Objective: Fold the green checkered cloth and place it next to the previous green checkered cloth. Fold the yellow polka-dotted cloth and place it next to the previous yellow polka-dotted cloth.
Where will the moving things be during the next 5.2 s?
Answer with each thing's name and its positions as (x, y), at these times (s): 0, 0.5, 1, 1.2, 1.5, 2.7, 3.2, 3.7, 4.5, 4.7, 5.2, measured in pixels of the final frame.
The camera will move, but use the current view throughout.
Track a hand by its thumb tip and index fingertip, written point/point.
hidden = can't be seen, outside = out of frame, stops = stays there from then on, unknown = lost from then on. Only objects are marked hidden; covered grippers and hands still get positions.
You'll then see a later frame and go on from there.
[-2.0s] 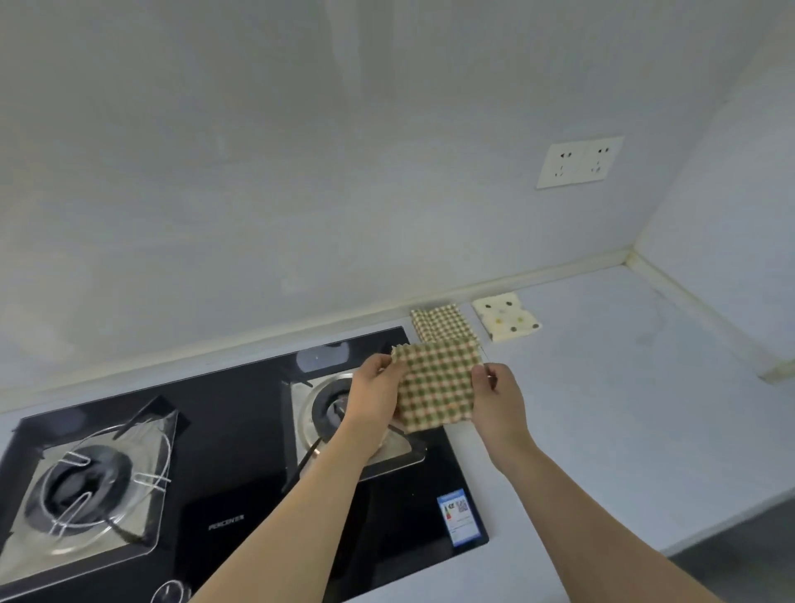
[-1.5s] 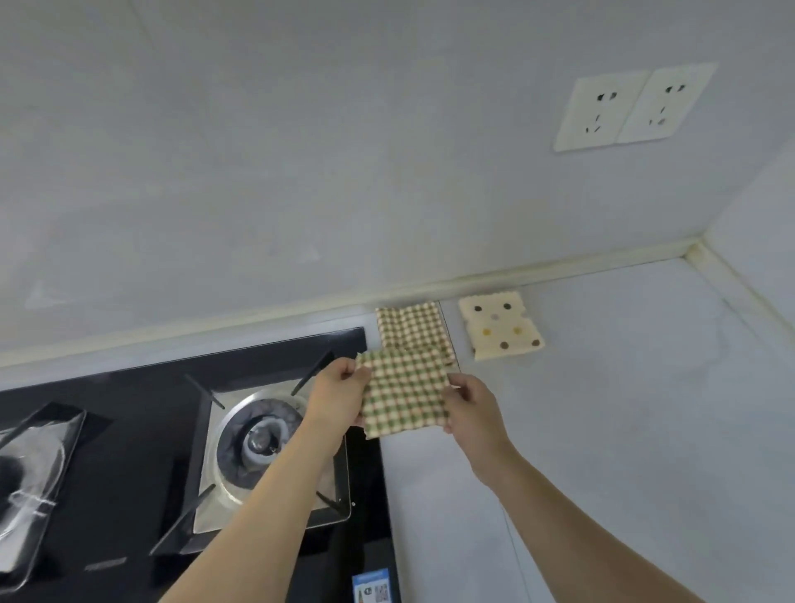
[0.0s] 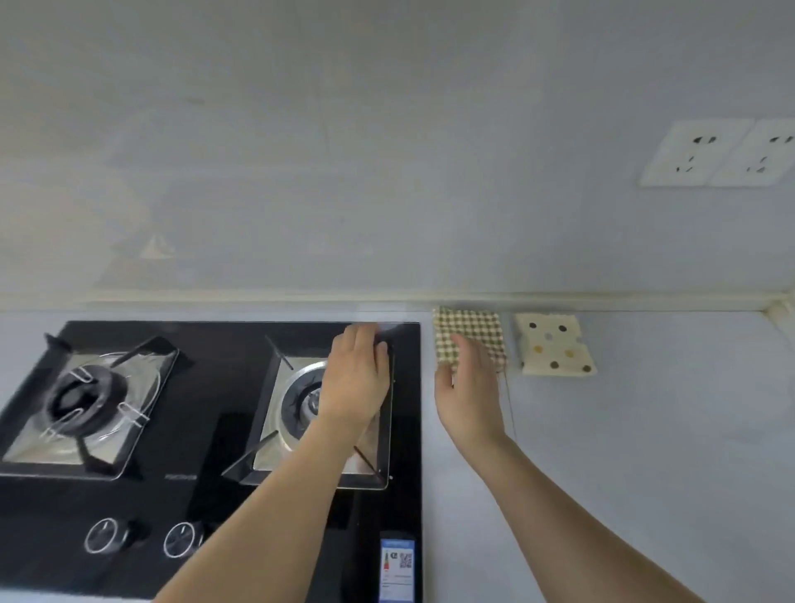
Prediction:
left hand: (377, 344)/(376, 330) (128, 366)/(130, 342) outside outside outside outside outside outside outside outside outside
right hand: (444, 361)/(451, 333) (187, 374)/(199, 342) outside outside outside outside outside outside outside outside outside

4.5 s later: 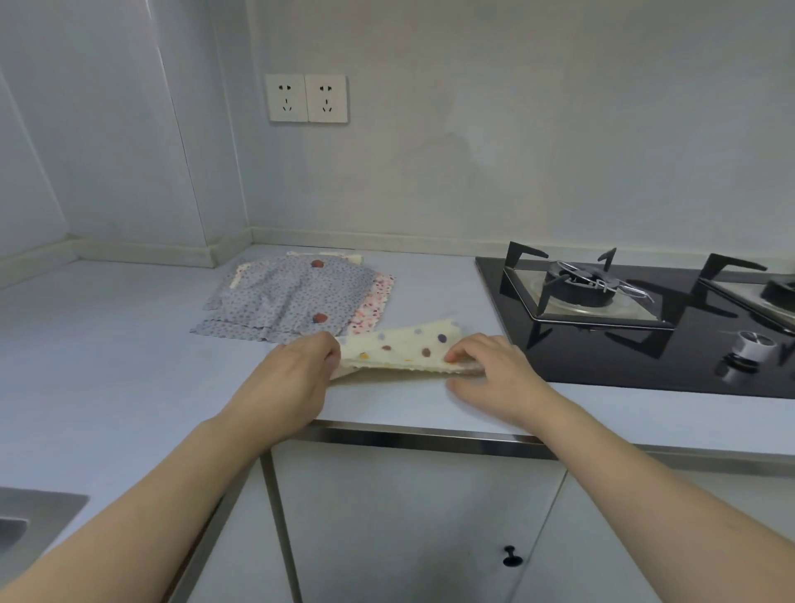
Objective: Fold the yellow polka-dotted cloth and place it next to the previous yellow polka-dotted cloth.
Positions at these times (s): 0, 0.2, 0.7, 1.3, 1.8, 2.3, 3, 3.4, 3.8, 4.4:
yellow polka-dotted cloth: (400, 352) (398, 357) (407, 369) (392, 373) (390, 375) (385, 386) (401, 382) (430, 376) (401, 362) (411, 371)
left hand: (332, 353)/(328, 368) (332, 336)/(325, 349) (338, 308)/(331, 336) (383, 381)/(370, 350) (306, 422)/(325, 383) (343, 365)/(332, 376) (393, 334)/(384, 335) (482, 395)/(446, 382) (442, 404)/(424, 379) (460, 420)/(428, 390)
right hand: (450, 377)/(444, 361) (459, 354)/(459, 356) (495, 288)/(489, 308) (419, 358)/(421, 331) (381, 442)/(373, 391) (431, 374)/(430, 372) (463, 344)/(471, 368) (469, 352)/(475, 355) (472, 351)/(476, 350) (472, 345)/(477, 351)

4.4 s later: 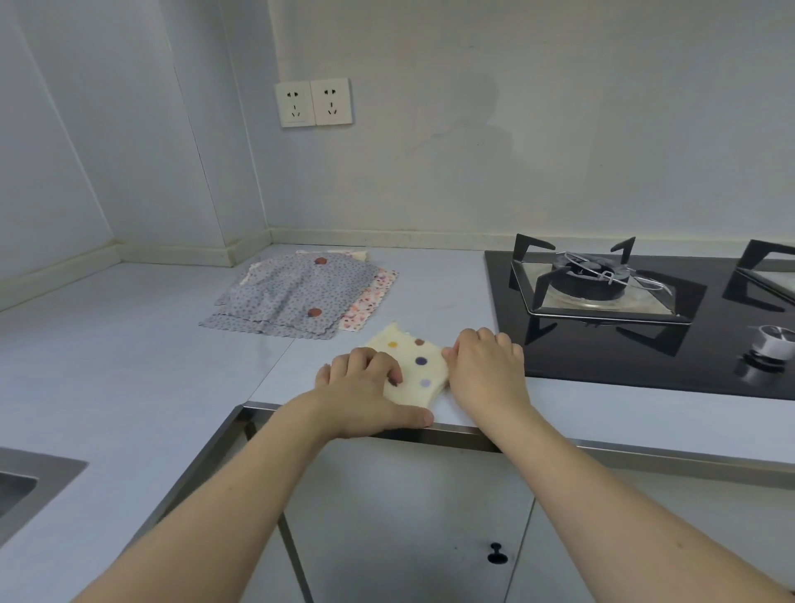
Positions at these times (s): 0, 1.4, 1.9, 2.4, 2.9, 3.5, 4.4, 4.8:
yellow polka-dotted cloth: (405, 364) (405, 323) (419, 374) (391, 306) (535, 220) outside outside outside
left hand: (426, 411)/(402, 382) (384, 297)/(381, 298) (418, 338)/(435, 323) (385, 281)/(394, 278) (498, 156)/(506, 167) outside outside outside
right hand: (451, 338)/(459, 344) (488, 319)/(480, 315) (481, 394)/(464, 423) (429, 299)/(422, 305) (602, 168)/(576, 160) outside outside outside

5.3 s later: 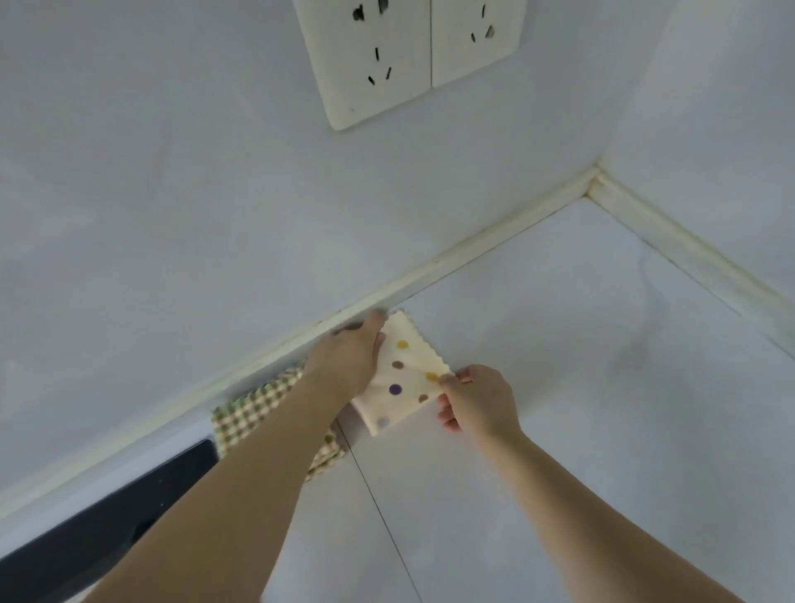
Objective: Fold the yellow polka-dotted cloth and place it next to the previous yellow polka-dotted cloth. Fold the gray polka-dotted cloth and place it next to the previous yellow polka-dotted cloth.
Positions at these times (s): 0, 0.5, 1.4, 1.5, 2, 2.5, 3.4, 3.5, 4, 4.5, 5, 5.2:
yellow polka-dotted cloth: (395, 373) (395, 370) (376, 402) (376, 402) (376, 402) hidden hidden hidden hidden hidden hidden hidden
left hand: (379, 330)/(383, 307) (380, 328)/(375, 314) outside outside unknown
right hand: (452, 381)/(446, 388) (448, 381)/(456, 379) outside outside unknown

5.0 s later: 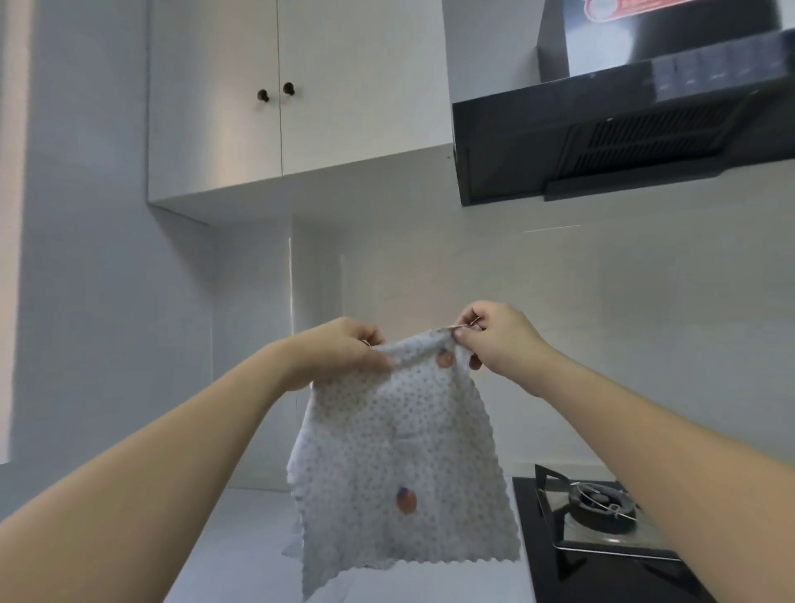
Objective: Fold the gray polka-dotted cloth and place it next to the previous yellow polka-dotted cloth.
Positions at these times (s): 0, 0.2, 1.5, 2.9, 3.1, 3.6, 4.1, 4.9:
gray polka-dotted cloth: (400, 458) (397, 461) (437, 571) (438, 596) (437, 571) (461, 556) (454, 576) (444, 602)
left hand: (397, 363)/(386, 365) (367, 355)/(357, 356) (382, 573)/(382, 582) (411, 559)/(397, 561) (398, 527)/(390, 541) (390, 511)/(386, 521) (393, 528)/(385, 528) outside/(413, 570)
right hand: (461, 329)/(460, 336) (465, 338)/(466, 345) (470, 589)/(466, 573) (503, 542)/(500, 549) (503, 547)/(496, 545) (516, 502)/(511, 512) (493, 502)/(497, 506) (450, 568)/(450, 543)

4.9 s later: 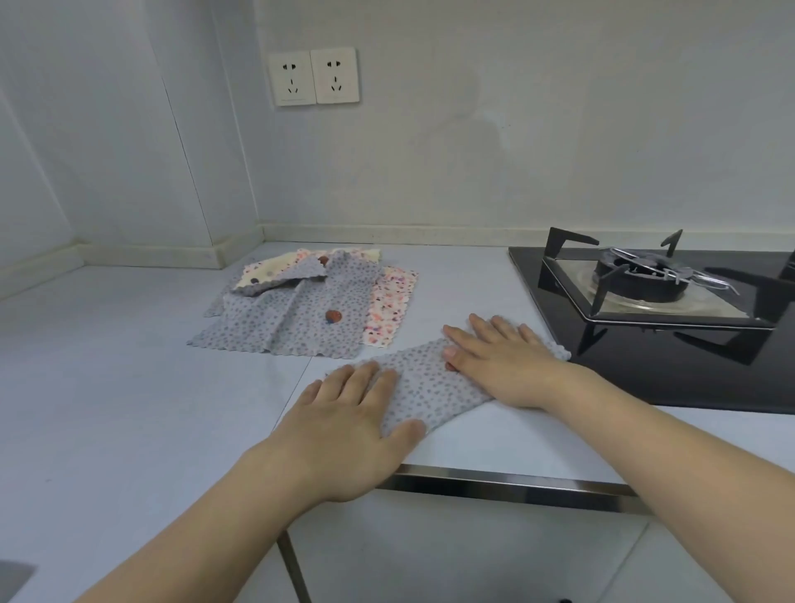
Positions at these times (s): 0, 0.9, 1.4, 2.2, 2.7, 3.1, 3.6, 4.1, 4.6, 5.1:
gray polka-dotted cloth: (429, 383) (456, 371) (451, 377) (449, 378) (432, 387) (433, 396) (433, 400) (434, 376) (434, 388) (470, 405)
left hand: (417, 414)/(396, 359) (453, 376)/(427, 338) (383, 347)/(368, 357) (396, 343)/(387, 352) (388, 342)/(374, 368) (330, 393)/(351, 380) (366, 384)/(368, 396) (399, 328)/(386, 342) (400, 382)/(395, 387) (486, 464)/(454, 436)
right hand: (448, 353)/(444, 322) (483, 338)/(482, 313) (490, 339)/(493, 336) (476, 305)/(473, 304) (450, 325)/(458, 290) (429, 454)/(415, 419) (473, 379)/(475, 393) (478, 333)/(479, 343) (498, 358)/(469, 343) (518, 410)/(491, 385)

